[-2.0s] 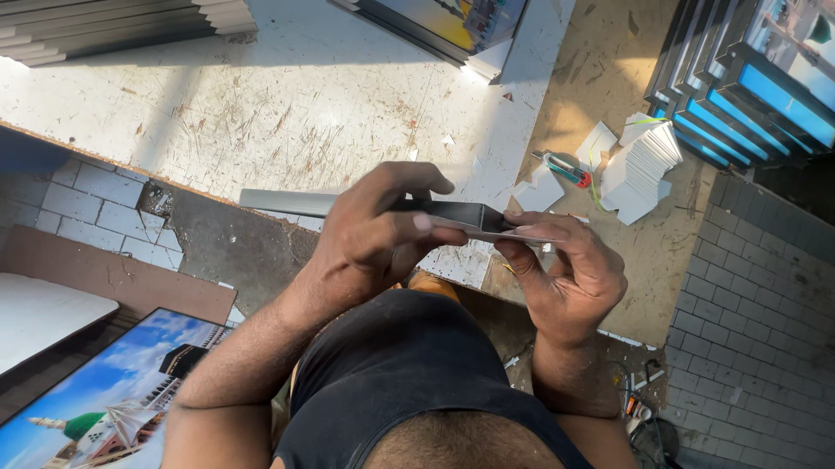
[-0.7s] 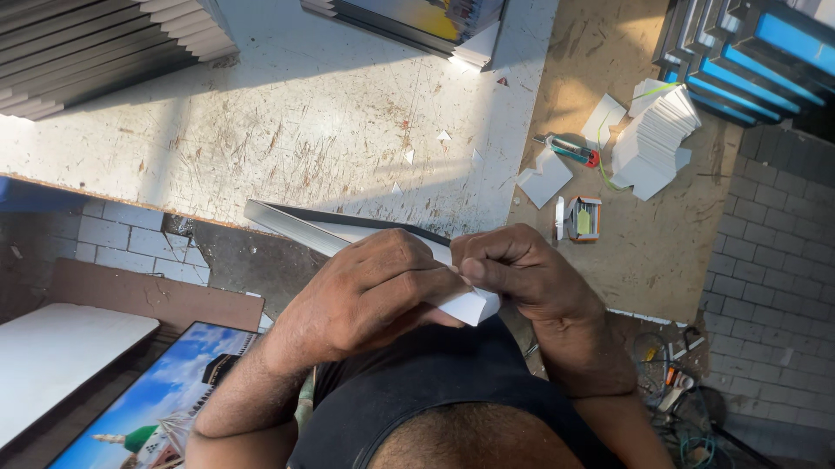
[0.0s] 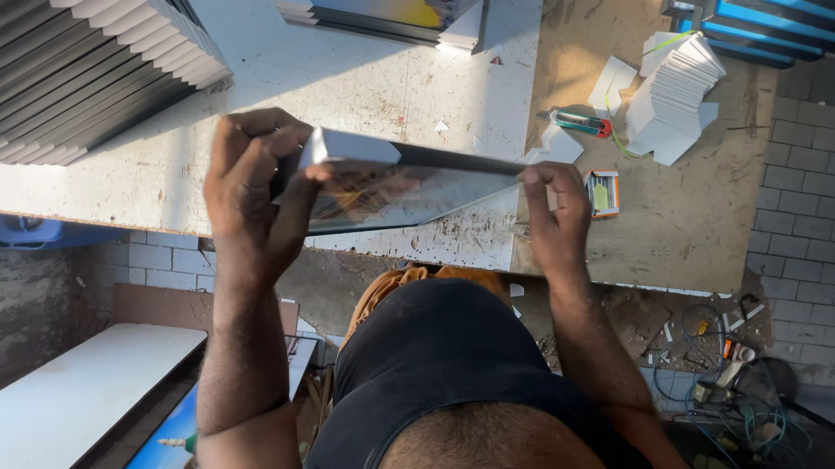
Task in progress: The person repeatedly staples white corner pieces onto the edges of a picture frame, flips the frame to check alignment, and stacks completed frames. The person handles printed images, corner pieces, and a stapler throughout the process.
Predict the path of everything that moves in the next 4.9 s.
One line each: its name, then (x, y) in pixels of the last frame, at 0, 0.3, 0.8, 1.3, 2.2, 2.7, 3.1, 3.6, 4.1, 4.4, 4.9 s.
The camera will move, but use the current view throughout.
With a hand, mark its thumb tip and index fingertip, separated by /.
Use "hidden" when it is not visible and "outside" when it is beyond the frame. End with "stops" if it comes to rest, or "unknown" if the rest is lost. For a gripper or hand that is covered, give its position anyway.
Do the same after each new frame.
black picture frame with clock tower print: (404, 182) (306, 192) (326, 166) (338, 172) (334, 170) (331, 176) (337, 170) (338, 172) (336, 156) (348, 171) (342, 252)
metal stapler: hidden (528, 231) (525, 229) (479, 233) (460, 230) (455, 229) (457, 231) (457, 234) (499, 259) stops
white corner piece: (346, 150) (385, 195) (430, 213) (444, 217) (442, 213) (438, 216) (436, 214) (436, 216) (434, 214) (451, 138) (480, 215)
left hand: (342, 161)/(317, 143) (380, 222)/(362, 194) (423, 228)/(427, 220) (445, 233)/(432, 223) (445, 232)/(434, 222) (446, 239)/(435, 213) (433, 227)/(419, 220) (403, 214)/(382, 194) (335, 261)/(337, 256) (309, 257)/(294, 250) (298, 298)/(254, 269)
right hand: (521, 181)/(522, 183) (519, 241)/(540, 215) (521, 242)/(538, 228) (475, 243)/(499, 238) (456, 239)/(480, 241) (453, 238)/(474, 239) (452, 238)/(473, 238) (453, 241)/(474, 242) (492, 216)/(517, 217) (536, 177)/(558, 168) (559, 166)/(564, 165)

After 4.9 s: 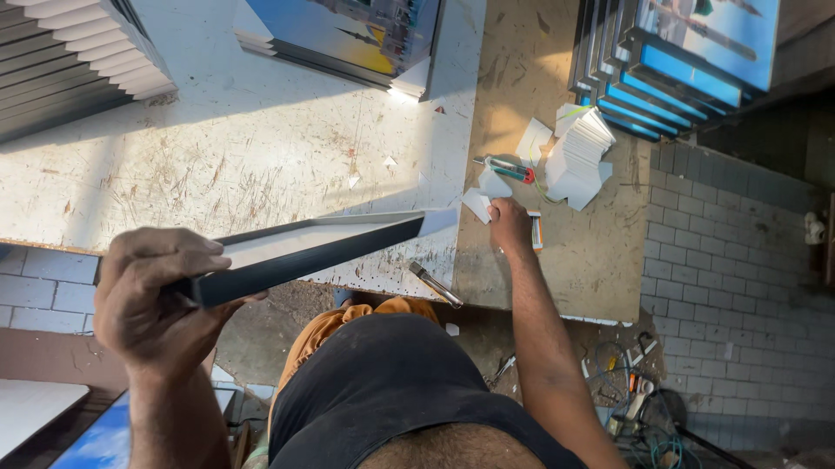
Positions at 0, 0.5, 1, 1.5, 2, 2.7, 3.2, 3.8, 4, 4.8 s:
black picture frame with clock tower print: (307, 250) (318, 231) (278, 234) (272, 238) (316, 230) (265, 220) (261, 225) (261, 225) (263, 225) (290, 202)
metal stapler: (434, 284) (434, 284) (434, 284) (434, 284) (434, 284) (417, 272) (417, 265) (400, 265) (401, 265) (446, 255)
white corner piece: (440, 224) (468, 225) hidden hidden hidden (354, 143) (328, 142) (330, 143) (335, 140) (353, 129)
white corner piece: (492, 185) (509, 176) (416, 221) (404, 214) (429, 265) (378, 237) (374, 245) (381, 248) (384, 247) (391, 242)
left hand: (259, 290)/(217, 255) (359, 246)/(337, 208) (399, 243)/(376, 185) (404, 247)/(385, 224) (418, 290)/(412, 231) (386, 249)/(376, 236) (376, 267)/(372, 256) (383, 266)/(376, 259) (385, 264)/(376, 257) (254, 287)/(252, 268)
right hand: (489, 208)/(494, 207) (549, 208)/(540, 199) (445, 236)/(473, 219) (438, 237)/(458, 219) (425, 233)/(427, 255) (407, 282)/(428, 263) (408, 276)/(428, 275) (394, 277)/(416, 277) (391, 273)/(412, 273) (436, 251)/(461, 258)

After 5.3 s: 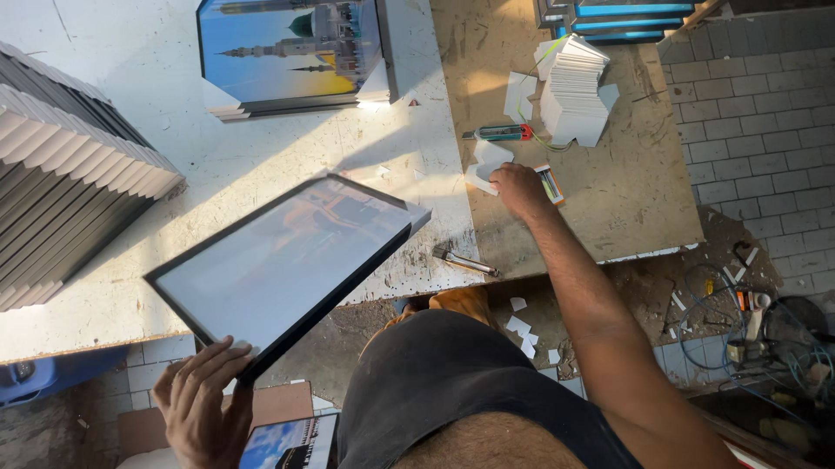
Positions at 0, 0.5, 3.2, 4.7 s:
black picture frame with clock tower print: (287, 271) (290, 319) hidden (304, 260)
metal stapler: (466, 263) (466, 263) (473, 243) (436, 271)
white corner piece: (322, 175) hidden hidden (205, 252)
white corner piece: (416, 216) (441, 250) hidden (289, 166)
white corner piece: (491, 159) (481, 157) hidden (410, 266)
left hand: (253, 374)/(245, 369) (280, 337)/(265, 313) unknown
right hand: (492, 188)/(496, 185) (496, 166)/(497, 163) (456, 262)/(472, 225) (427, 283)/(446, 275)

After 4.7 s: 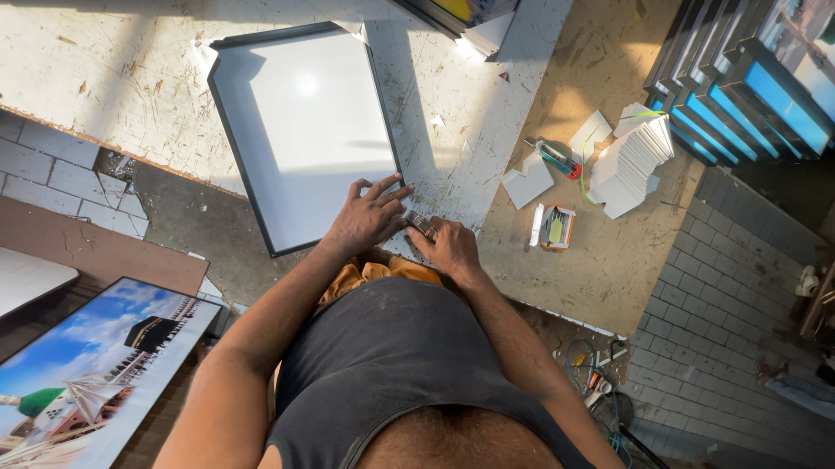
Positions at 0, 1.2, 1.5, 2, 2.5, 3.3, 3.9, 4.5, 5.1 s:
black picture frame with clock tower print: (307, 137) (457, 140) (457, 140) (324, 119) (334, 129) (388, 214) (300, 217) (289, 209) (382, 194)
metal stapler: (421, 227) (415, 200) (418, 205) (442, 210) (433, 239) stops
white corner piece: (202, 55) (363, 9) (363, 9) (196, 27) (206, 12) (122, 200) (117, 204) (120, 200) (205, 179)
white corner piece: (352, 29) outside outside outside (412, 17) hidden hidden hidden hidden
white corner piece: (406, 208) (394, 186) (394, 186) (388, 191) (425, 177) (494, 206) hidden hidden hidden
white corner piece: (527, 181) (527, 181) (527, 181) (527, 181) (527, 164) (539, 155) (441, 219) (421, 202) (484, 240)
left hand: (406, 226)/(396, 216) outside outside (308, 237)/(299, 204) (272, 233)/(268, 219) (379, 220)/(373, 189) (428, 231)/(404, 168) (432, 233)/(428, 215) (449, 266)/(449, 207)
right hand: (410, 233)/(429, 235) (399, 206)/(418, 210) (404, 208)/(423, 212) (422, 220)/(450, 223) (495, 186)/(514, 180) (581, 176)/(578, 168) (474, 222)/(500, 200) (473, 229)/(495, 215) (461, 205)/(452, 238)

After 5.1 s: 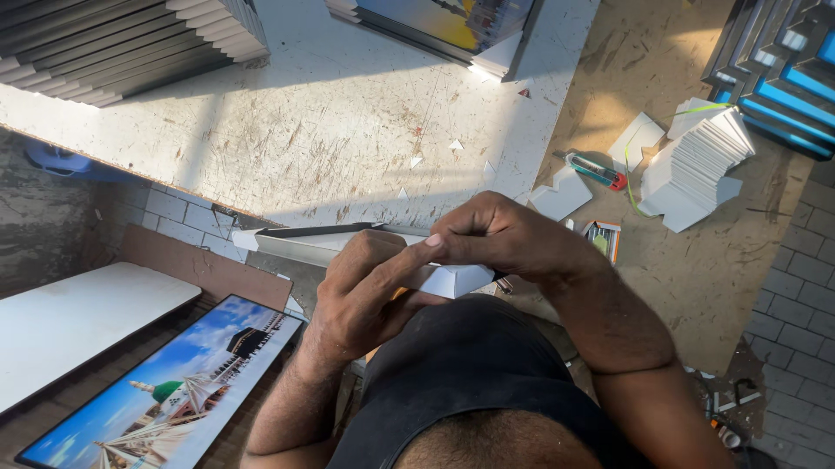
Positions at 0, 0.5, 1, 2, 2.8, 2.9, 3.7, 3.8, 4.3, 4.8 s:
black picture frame with clock tower print: (346, 245) (325, 191) (317, 203) (319, 218) (318, 129) (319, 92) outside outside outside outside
metal stapler: (504, 283) (504, 283) (480, 245) (466, 240) (484, 245) (488, 239) stops
white corner piece: (245, 240) (202, 276) (280, 292) (284, 302) (278, 258) (276, 247) (475, 91) (476, 58) outside (478, 3)
white corner piece: hidden hidden (217, 188) (227, 199) hidden hidden outside outside outside outside
white corner piece: hidden (426, 102) (369, 110) (377, 126) hidden hidden outside outside outside outside
white corner piece: (453, 278) (406, 191) (423, 214) (424, 238) (287, 79) (173, 8) (288, 8) outside outside outside
left hand: (444, 301)/(431, 248) (405, 232)/(389, 207) (434, 232)/(427, 225) (446, 245)/(436, 235) (287, 171)/(290, 166) (224, 146)/(243, 138) (292, 76)/(307, 71) (301, 45)/(313, 41) (346, 32)/outside (338, 34)/(326, 26)
right hand: (441, 246)/(446, 275) (473, 227)/(490, 219) (476, 257)/(496, 251) (452, 249)/(470, 250) (481, 220)/(492, 214) (480, 215)/(486, 207) (525, 109)/(514, 112) (528, 76)/(520, 85) (492, 48)/(520, 38) (478, 84)/(498, 76)

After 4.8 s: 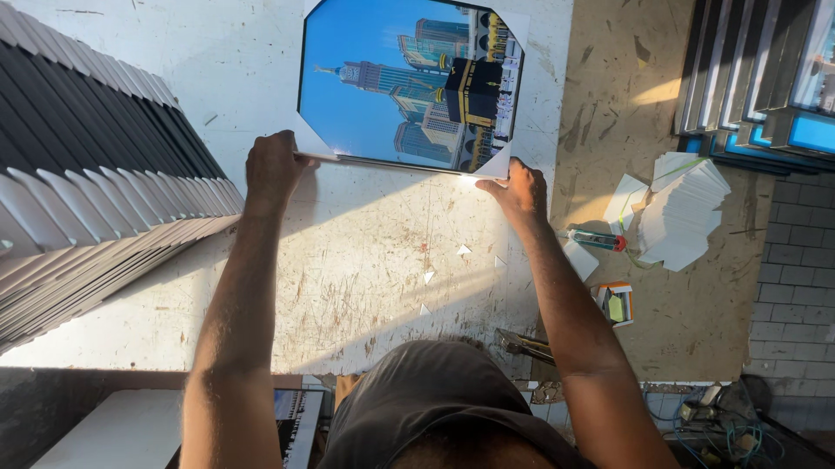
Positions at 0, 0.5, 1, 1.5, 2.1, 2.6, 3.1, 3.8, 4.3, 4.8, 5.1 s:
black picture frame with green dome mosque print: (815, 59) (815, 59) (815, 59) (810, 70) (802, 85) (586, 181) (439, 411) (472, 458) (445, 434) (439, 454) (421, 436)
white corner piece: (496, 165) (505, 167) (499, 148) stops
white corner piece: (518, 23) (532, 24) (571, 8) (571, 8) (571, 8) (571, 8) (571, 8) hidden hidden hidden hidden
white corner piece: (311, 5) outside outside outside outside outside outside hidden hidden hidden hidden
white corner piece: (581, 259) (581, 259) (581, 259) (581, 259) (581, 259) (581, 259) (581, 259) (573, 251) (594, 429) outside outside
left hand: (312, 158)/(297, 152) (310, 148)/(297, 148) (360, 219)/(334, 188) (394, 333)/(372, 305) (394, 334)/(367, 311) (406, 335)/(383, 313) outside/(385, 466) outside outside outside outside
right hand: (479, 183)/(497, 169) (483, 176)/(501, 172) (484, 191)/(514, 163) (725, 112)/(728, 99) (784, 186)/(741, 162) (667, 327)/(653, 297) (538, 369)/(526, 337) (597, 254)/(598, 250) (632, 463)/(657, 443) outside outside

